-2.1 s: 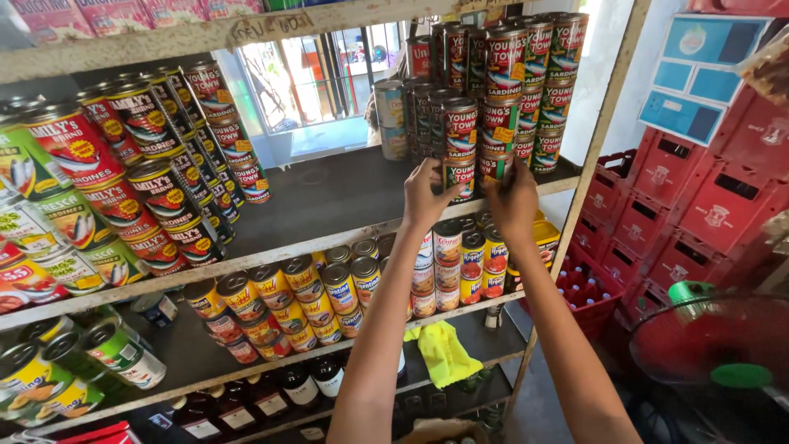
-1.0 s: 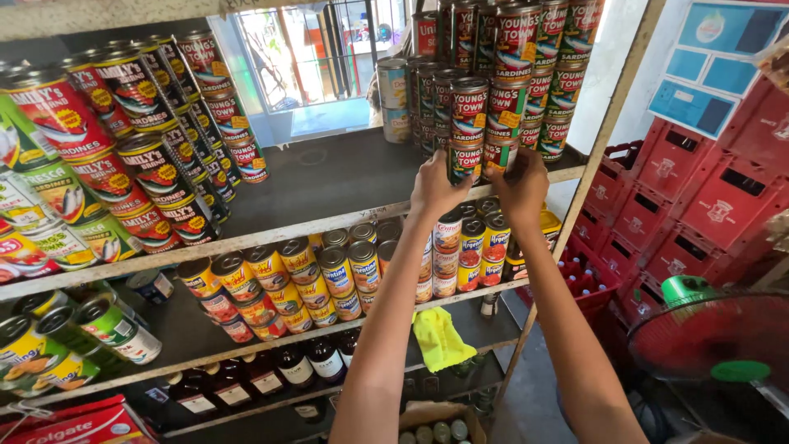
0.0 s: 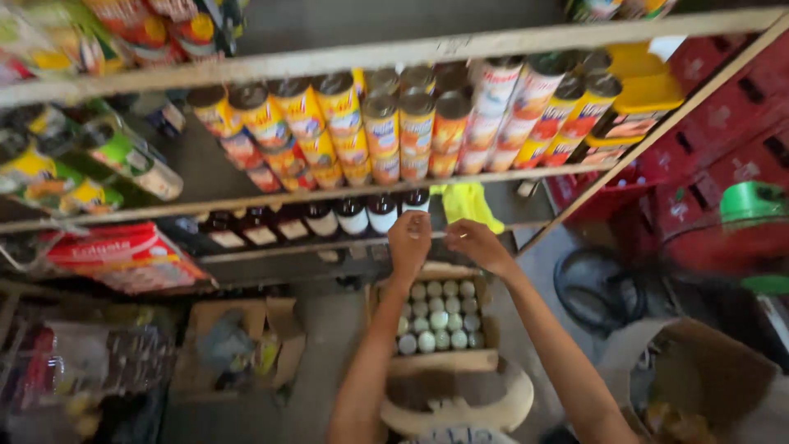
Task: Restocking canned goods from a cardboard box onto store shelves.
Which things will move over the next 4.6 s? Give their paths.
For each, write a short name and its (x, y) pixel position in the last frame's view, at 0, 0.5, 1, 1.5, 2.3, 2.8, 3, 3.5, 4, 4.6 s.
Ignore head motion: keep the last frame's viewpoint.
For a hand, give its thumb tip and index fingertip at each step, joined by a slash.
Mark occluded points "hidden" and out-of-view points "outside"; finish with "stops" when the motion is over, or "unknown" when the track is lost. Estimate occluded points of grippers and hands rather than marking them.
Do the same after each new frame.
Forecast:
green Fresca tuna can: hidden hidden hidden hidden (409, 308) (409, 303) (401, 297) stops
left hand: (426, 216)/(426, 211) (382, 291)/(379, 295) (389, 327)/(380, 318) (385, 303)/(375, 303) (389, 320)/(381, 303) (418, 315)/(404, 292) (417, 308)/(395, 292) (415, 305)/(392, 294) stops
right hand: (452, 240)/(447, 232) (427, 290)/(427, 289) (411, 321)/(412, 305) (401, 321)/(406, 304) (418, 315)/(426, 300) (425, 305)/(421, 288) (428, 298)/(426, 276) (437, 301)/(431, 279) (425, 293)/(425, 265) (426, 290)/(442, 290)

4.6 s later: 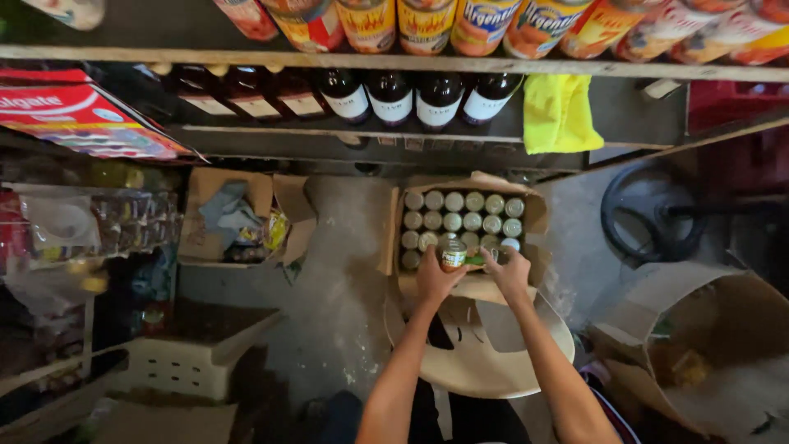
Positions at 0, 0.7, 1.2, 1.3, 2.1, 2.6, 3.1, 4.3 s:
green Fresca tuna can: (452, 253) (507, 224) hidden hidden hidden hidden hidden hidden
green Fresca tuna can: (486, 257) (632, 231) hidden hidden hidden hidden hidden hidden
left hand: (468, 264)/(431, 241) (541, 259)/(486, 219) unknown
right hand: (481, 250)/(499, 250) (636, 208)/(667, 195) unknown

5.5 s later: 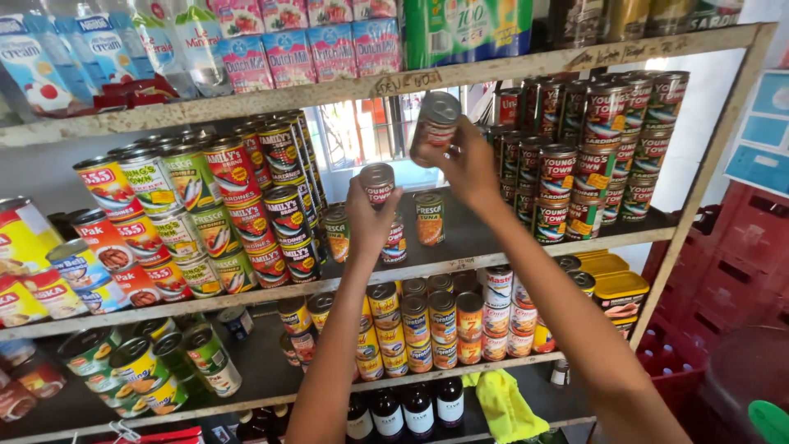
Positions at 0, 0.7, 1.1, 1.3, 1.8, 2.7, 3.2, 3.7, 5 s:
red Young's Town sardine can: (435, 127) (520, 105) (508, 101) (510, 100) (508, 104) hidden hidden hidden hidden
red Young's Town sardine can: (378, 189) (478, 139) (477, 125) (488, 125) (484, 136) (520, 106) (539, 104) (541, 108) (552, 106)
red Young's Town sardine can: (392, 239) (392, 239) (392, 239) (392, 239) (392, 239) (392, 239) (392, 239) (392, 239) (474, 160)
left hand: (401, 190)/(374, 177) (499, 144)/(467, 125) (492, 127)/(476, 119) (501, 124)/(484, 117) (497, 134)/(484, 129) (539, 114)/(511, 103) (547, 114)/(523, 105) (536, 139)/(531, 127) (475, 185)/(447, 155)
right hand: (422, 149)/(438, 122) (513, 125)/(532, 89) (502, 119)/(533, 83) (509, 121)/(521, 81) (512, 116)/(522, 83) (546, 127)/(538, 107) (564, 121)/(551, 93) (557, 125)/(554, 121) (501, 184)/(493, 150)

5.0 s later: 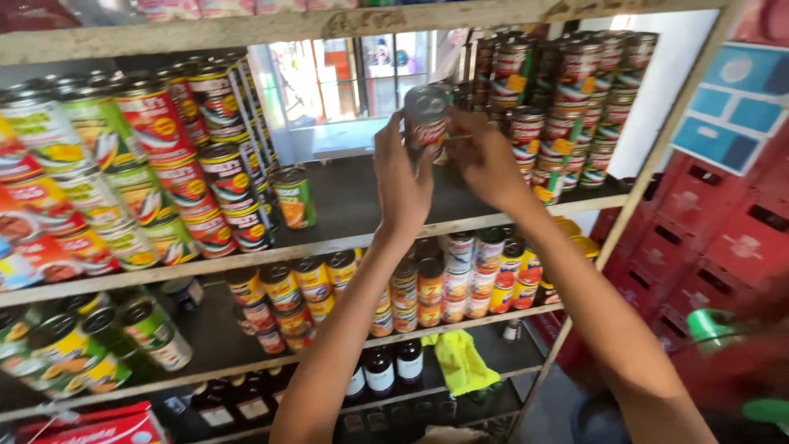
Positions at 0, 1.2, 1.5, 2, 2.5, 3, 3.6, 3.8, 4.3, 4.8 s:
red Young's Town sardine can: (427, 120) (532, 69) (533, 70) (526, 73) hidden hidden hidden hidden hidden hidden
green Fresca tuna can: (293, 197) (293, 197) (293, 197) (293, 197) (293, 197) (293, 197) (296, 190) (307, 193) (304, 195) (312, 204)
green Fresca tuna can: (384, 180) (384, 180) (384, 180) (384, 180) (384, 180) (395, 178) (371, 191) (376, 190) (371, 188) (328, 143)
left hand: (428, 148)/(398, 112) (543, 99)/(509, 67) (544, 98)/(514, 80) (536, 105)/(505, 97) (392, 173)/(386, 162) (389, 189)/(382, 186) (314, 204)/(281, 196) (326, 207)/(292, 198) (322, 209)/(289, 198) (309, 201)/(286, 188)
right hand: (456, 147)/(448, 109) (565, 85)/(603, 62) (566, 87)/(584, 90) (555, 109)/(581, 91) (434, 190)/(432, 177) (392, 195)/(408, 170) (360, 212)/(379, 173) (369, 210)/(386, 179) (370, 214)/(373, 183) (325, 162)/(330, 136)

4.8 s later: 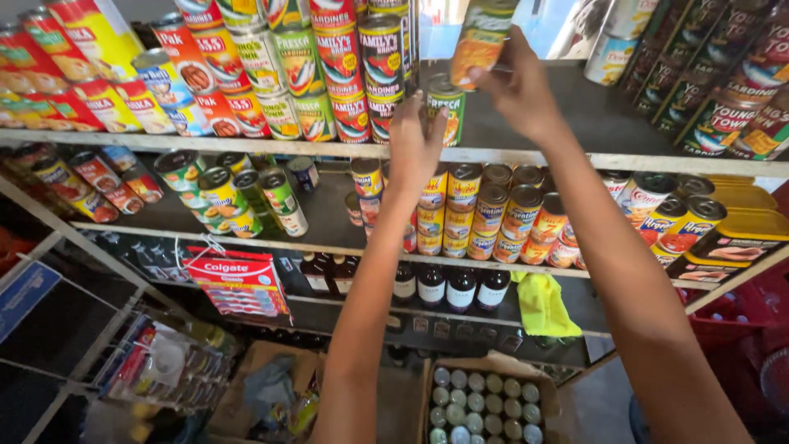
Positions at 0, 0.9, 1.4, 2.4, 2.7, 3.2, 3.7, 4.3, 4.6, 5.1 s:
green Fresca tuna can: (482, 42) (454, 50) (450, 61) hidden hidden hidden hidden hidden hidden hidden
green Fresca tuna can: hidden hidden hidden hidden hidden (472, 421) (471, 406) (462, 397) (471, 394) (482, 391)
green Fresca tuna can: hidden hidden hidden hidden hidden hidden hidden (490, 412) (508, 417) (521, 392)
left hand: (443, 110)/(421, 91) (454, 133)/(423, 99) (450, 144)/(425, 113) (475, 411)/(472, 411) (472, 428)/(466, 425) (468, 418)/(463, 412) (481, 405)/(457, 389) (469, 393)/(447, 379) (474, 395)/(457, 376) (487, 387)/(486, 363)
right hand: (473, 66)/(486, 33) (447, 125)/(451, 99) (447, 135)/(451, 102) (516, 427)/(513, 426) (503, 440)/(505, 436) (472, 421)/(480, 417) (469, 419)/(485, 409) (486, 419)/(493, 418) (516, 417)/(521, 429) (532, 385)/(537, 377)

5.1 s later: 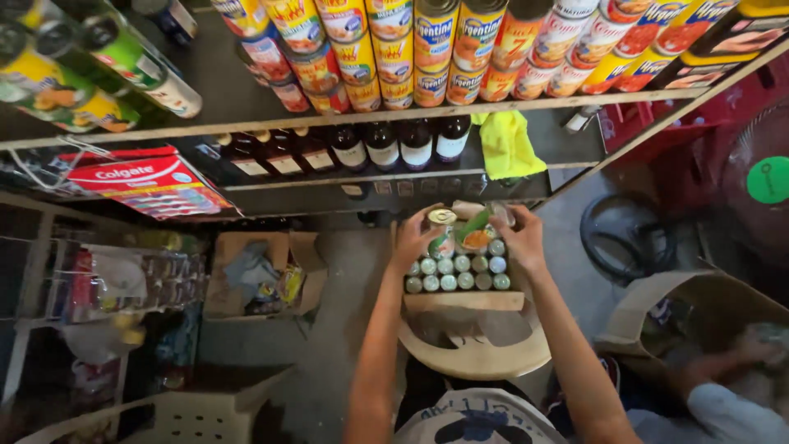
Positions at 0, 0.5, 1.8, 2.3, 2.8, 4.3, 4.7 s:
green Fresca tuna can: (440, 232) (452, 206) outside outside outside stops
green Fresca tuna can: (480, 227) (506, 157) outside outside outside stops
left hand: (445, 227)/(443, 205) (456, 194)/(464, 173) outside outside outside outside outside
right hand: (491, 218)/(495, 209) (518, 140)/(528, 119) outside outside outside outside outside

